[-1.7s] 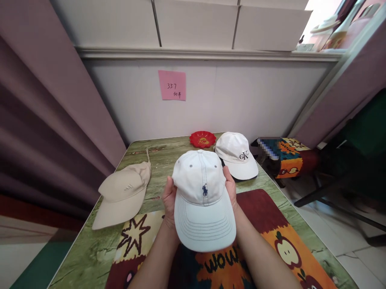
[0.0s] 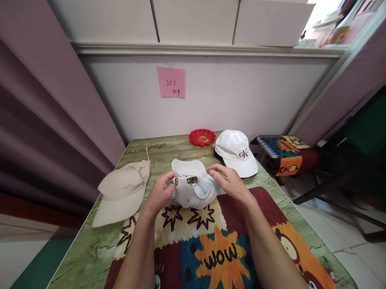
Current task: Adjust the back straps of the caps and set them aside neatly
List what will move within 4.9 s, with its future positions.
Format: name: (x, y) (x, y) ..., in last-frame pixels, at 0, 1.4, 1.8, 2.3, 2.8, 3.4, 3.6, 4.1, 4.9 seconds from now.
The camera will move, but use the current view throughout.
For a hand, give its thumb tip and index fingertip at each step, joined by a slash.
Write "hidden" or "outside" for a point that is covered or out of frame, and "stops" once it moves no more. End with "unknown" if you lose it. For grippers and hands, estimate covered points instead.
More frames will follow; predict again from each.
left hand: (175, 185)/(181, 183) (193, 181)/(194, 178) (188, 179)/(190, 175) (183, 174)/(181, 167) (190, 177)/(185, 174) stops
right hand: (210, 173)/(207, 174) (208, 169)/(207, 173) (208, 168)/(207, 173) (200, 176)/(200, 182) (204, 172)/(205, 180) (206, 170)/(206, 176) (199, 175)/(199, 182) (198, 177)/(198, 184) (194, 177)/(193, 180)

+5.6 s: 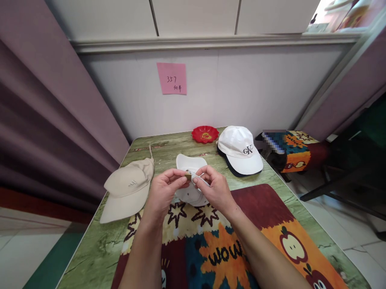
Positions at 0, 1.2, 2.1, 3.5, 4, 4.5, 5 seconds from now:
left hand: (190, 178)/(187, 176) (191, 179)/(188, 176) (191, 180)/(187, 176) (193, 184)/(196, 179) (194, 187)/(194, 175) (195, 187)/(194, 178) (200, 187)/(196, 173)
right hand: (194, 179)/(196, 179) (199, 180)/(200, 182) (199, 182)/(199, 184) (198, 181)/(198, 185) (198, 183)/(198, 186) stops

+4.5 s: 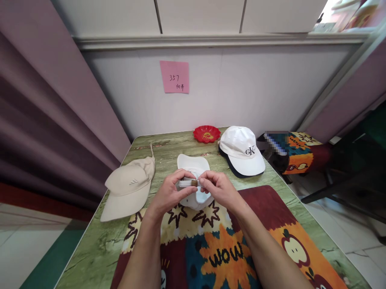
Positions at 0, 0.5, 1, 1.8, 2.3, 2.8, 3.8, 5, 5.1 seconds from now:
white cap with blue polo logo: (195, 185) (197, 185) (197, 186) (199, 186) (196, 188) (201, 194) (202, 191) (203, 206) (202, 204)
left hand: (197, 187)/(196, 178) (202, 187)/(198, 173) (199, 191)/(198, 177) (179, 186)/(189, 180) (170, 174)/(172, 168) unknown
right hand: (199, 181)/(199, 188) (196, 183)/(200, 189) (199, 182)/(202, 188) (228, 189)/(213, 178) (224, 167)/(217, 167) (223, 163)/(207, 165) (227, 160)/(209, 155) (232, 162)/(208, 160) (232, 162)/(208, 159)

